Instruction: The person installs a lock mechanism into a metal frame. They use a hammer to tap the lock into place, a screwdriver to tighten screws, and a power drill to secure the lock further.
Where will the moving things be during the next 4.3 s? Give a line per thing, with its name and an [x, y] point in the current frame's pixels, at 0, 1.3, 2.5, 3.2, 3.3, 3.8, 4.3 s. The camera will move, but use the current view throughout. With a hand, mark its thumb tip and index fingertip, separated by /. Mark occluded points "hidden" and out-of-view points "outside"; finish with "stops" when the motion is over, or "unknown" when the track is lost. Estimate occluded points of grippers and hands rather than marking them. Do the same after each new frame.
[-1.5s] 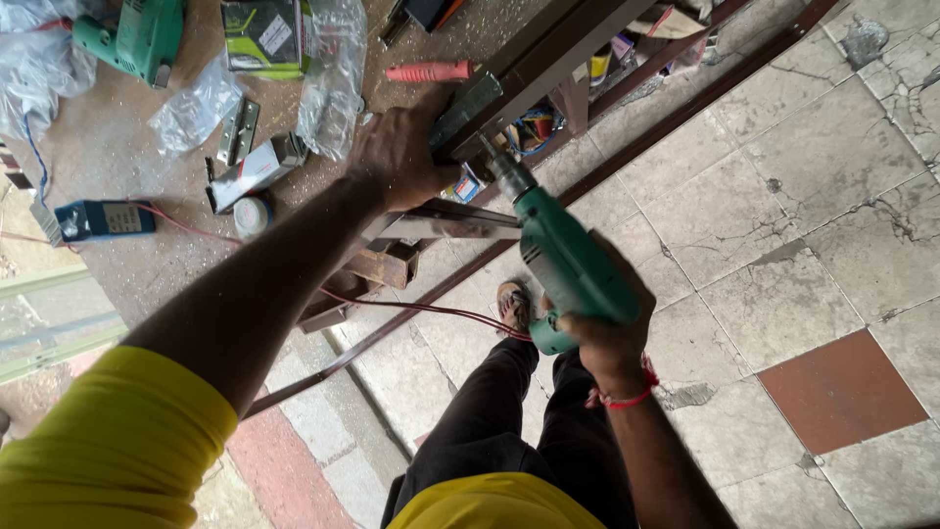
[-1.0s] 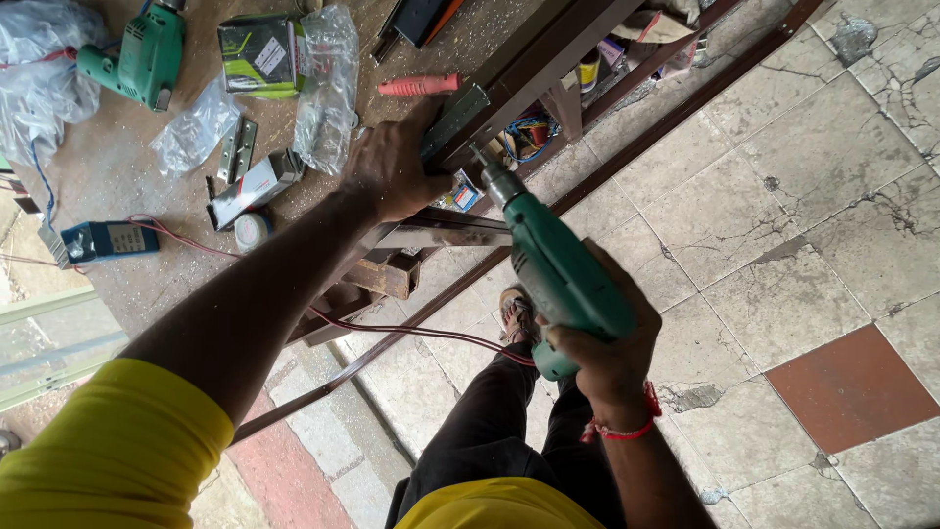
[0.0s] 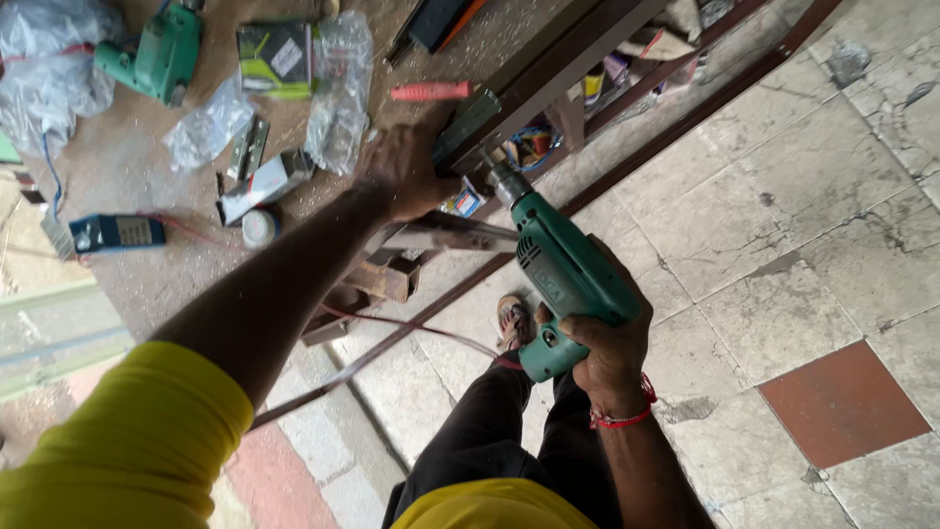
green power drill with red cord: [570, 279] [660, 349] [87, 98] [203, 206] [199, 195] stops
flat orange plate: [460, 23] [460, 23] [460, 23] [460, 23] [460, 28] [460, 51] [396, 87]
red-handled screwdriver: [432, 91] [432, 91] [432, 91] [432, 91] [432, 91] [473, 162] hidden
left hand: [452, 181]/[451, 106] [462, 167]/[454, 105] [45, 165]/outside [196, 221]/[159, 175] [178, 239]/[146, 198] [205, 329]/[184, 314] [354, 215]/[328, 192]
right hand: [567, 326]/[580, 241] [668, 415]/[676, 307] [281, 290]/[255, 228] [378, 90]/[342, 51] [397, 83]/[353, 45] [438, 59]/[411, 27] [378, 101]/[373, 86]

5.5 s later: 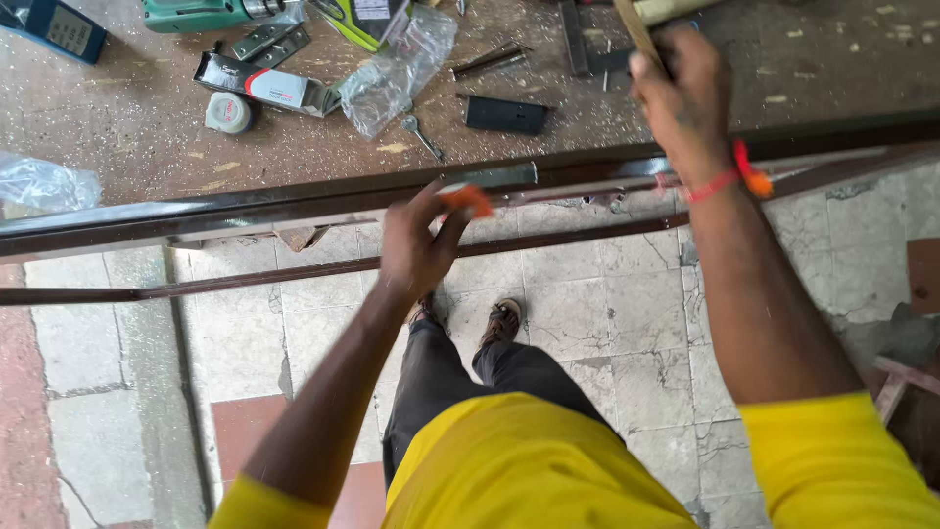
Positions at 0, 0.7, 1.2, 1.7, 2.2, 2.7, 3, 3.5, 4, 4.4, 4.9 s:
small hammer with thin wooden handle: [634, 29] [630, 221] [592, 221] [593, 222] [586, 221] [531, 161] [496, 16] [514, 16] [514, 16] [514, 16] hidden
flat orange plate: [466, 201] [513, 191] [509, 189] [511, 188] [507, 187] [523, 222] [515, 66] [520, 21] [520, 21] [520, 21] hidden
black lock body with green faceplate: [505, 115] [505, 115] [505, 115] [505, 115] [505, 115] [505, 115] [505, 115] [492, 99] [462, 132] [463, 163] [470, 148]
left hand: [464, 213]/[464, 196] [497, 189]/[492, 185] [495, 188]/[495, 182] [497, 190]/[497, 183] [492, 186]/[493, 186] [525, 228]/[524, 206] [432, 255]/[423, 229] [308, 269]/[306, 255] [433, 168]/[400, 92] [433, 174]/[434, 148] [439, 160]/[428, 138]
right hand: [641, 64]/[645, 63] [679, 275]/[676, 254] [647, 275]/[639, 239] [650, 267]/[639, 233] [649, 260]/[632, 227] [557, 249]/[560, 228] [536, 90]/[558, 81] [505, 122]/[510, 76] [474, 157]/[461, 102] [487, 171]/[476, 147] [503, 153]/[509, 138]

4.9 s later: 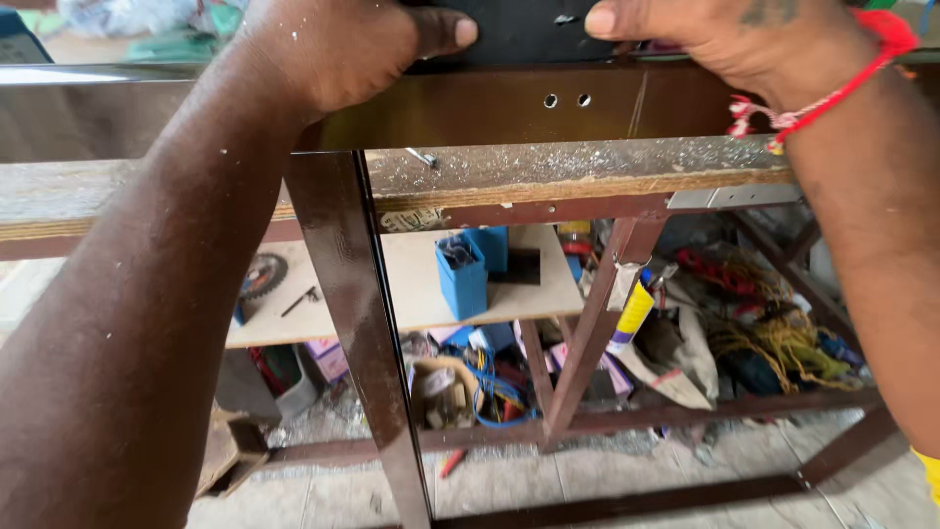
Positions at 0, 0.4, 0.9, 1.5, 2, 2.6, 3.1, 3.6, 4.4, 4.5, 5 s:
black lock body with green faceplate: [526, 29] [530, 49] [538, 49] [527, 61] [538, 64] [537, 60] [559, 64] [559, 60] [539, 48] stops
left hand: [463, 41]/[445, 19] [448, 56]/[465, 14] [443, 50]/[441, 25] [441, 62]/[439, 38] [467, 61]/[453, 37] [464, 59]/[457, 37] [522, 49]/[501, 22] [505, 50]/[484, 31] [427, 39]/[425, 7] [430, 39]/[428, 6] [425, 40]/[423, 13]
right hand: [596, 17]/[603, 6] [609, 52]/[589, 17] [622, 49]/[606, 28] [610, 59]/[594, 29] [610, 60]/[595, 37] [619, 49]/[605, 27] [606, 57]/[591, 29] [618, 43]/[601, 16] [643, 45]/[625, 22] [641, 48]/[627, 21] [661, 45]/[640, 19]

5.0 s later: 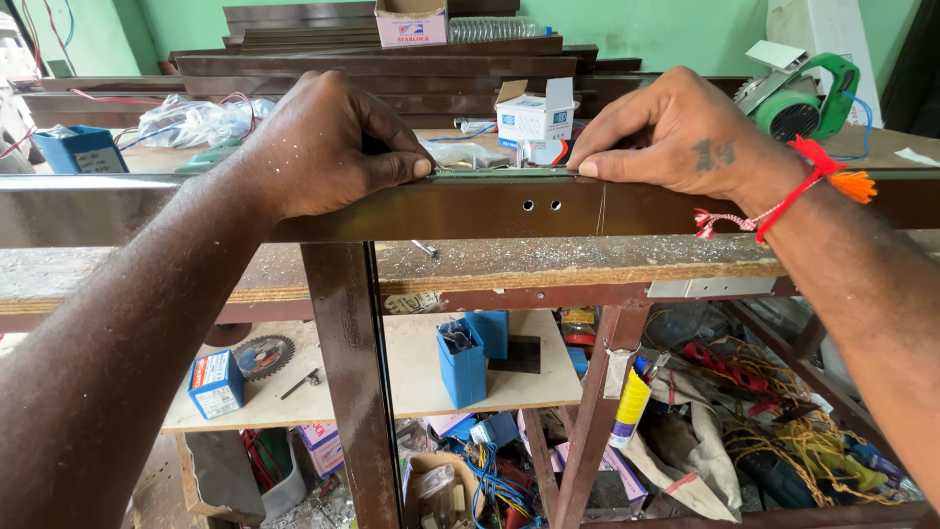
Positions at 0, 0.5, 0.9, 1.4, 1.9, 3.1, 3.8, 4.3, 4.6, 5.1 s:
small hammer with thin wooden handle: hidden hidden hidden hidden hidden hidden [543, 205] [542, 92] [513, 164] [516, 151]
black lock body with green faceplate: [499, 172] [492, 177] [487, 182] [486, 178] [491, 182] [468, 51] [367, 154] [375, 157] [371, 161] [370, 163]
left hand: [420, 171]/[420, 156] [413, 171]/[412, 158] [410, 177]/[406, 166] [401, 178]/[402, 168] [401, 177]/[400, 162] [427, 88]/[414, 72] [342, 180]/[319, 175] [351, 184]/[336, 183] [355, 191]/[337, 190] [355, 189]/[337, 199]
right hand: [591, 175]/[574, 160] [588, 175]/[575, 161] [585, 178]/[571, 164] [582, 177]/[569, 162] [583, 179]/[570, 162] [629, 118]/[598, 72] [629, 169]/[621, 160] [612, 64]/[616, 141] [617, 129]/[621, 170] [582, 138]/[584, 157]

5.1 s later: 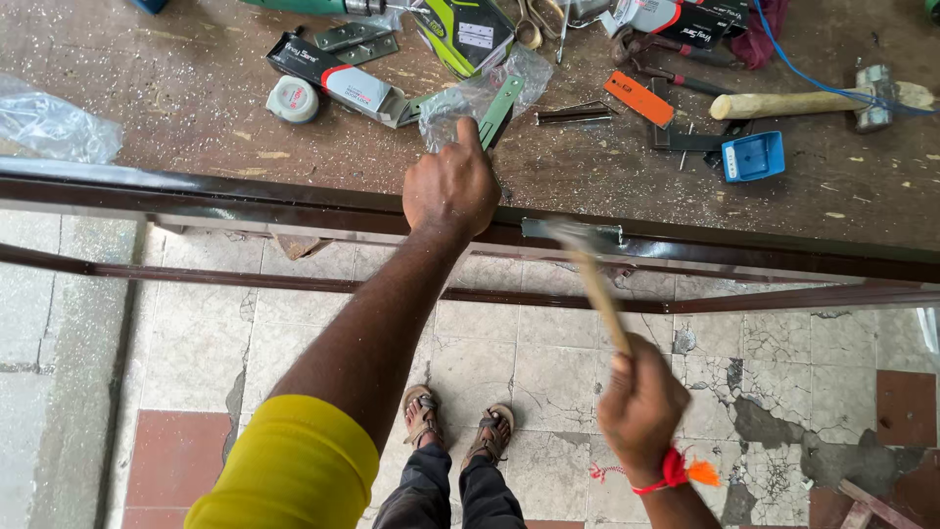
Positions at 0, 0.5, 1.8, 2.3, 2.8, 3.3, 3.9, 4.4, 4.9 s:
small hammer with thin wooden handle: [599, 298] [589, 285] [642, 302] [654, 305] [665, 309] [664, 293] [624, 288] [585, 286] [643, 118]
black lock body with green faceplate: [498, 115] [497, 114] [498, 113] [499, 113] [497, 116] [497, 120] [499, 119] [503, 121] [520, 109]
right hand: [619, 348]/[619, 336] [608, 333]/[610, 322] [675, 367]/[677, 353] [690, 375]/[695, 364] [696, 377]/[700, 362] [685, 351]/[686, 345] [648, 347]/[652, 336] [610, 340]/[615, 332] [682, 136]/[693, 109]

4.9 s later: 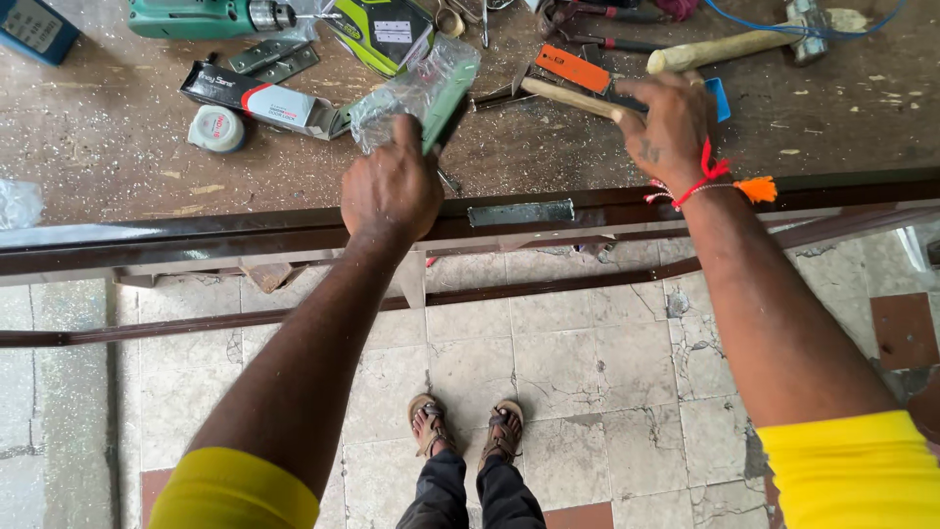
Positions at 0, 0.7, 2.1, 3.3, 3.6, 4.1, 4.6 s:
small hammer with thin wooden handle: [573, 98] [562, 148] hidden hidden hidden hidden hidden
black lock body with green faceplate: [446, 107] [517, 216] [514, 216] [521, 218] [517, 215] [511, 217] [529, 210]
left hand: [431, 151]/[407, 143] [479, 232]/[484, 189] [472, 217]/[472, 204] [480, 223]/[482, 210] [479, 220]/[477, 207] [467, 215]/[468, 210] [520, 245]/[501, 208]
right hand: [611, 110]/[617, 82] [557, 230]/[542, 199] [563, 222]/[552, 213] [562, 224]/[555, 212] [568, 217]/[558, 210] [562, 222]/[554, 214] [557, 220]/[549, 210]

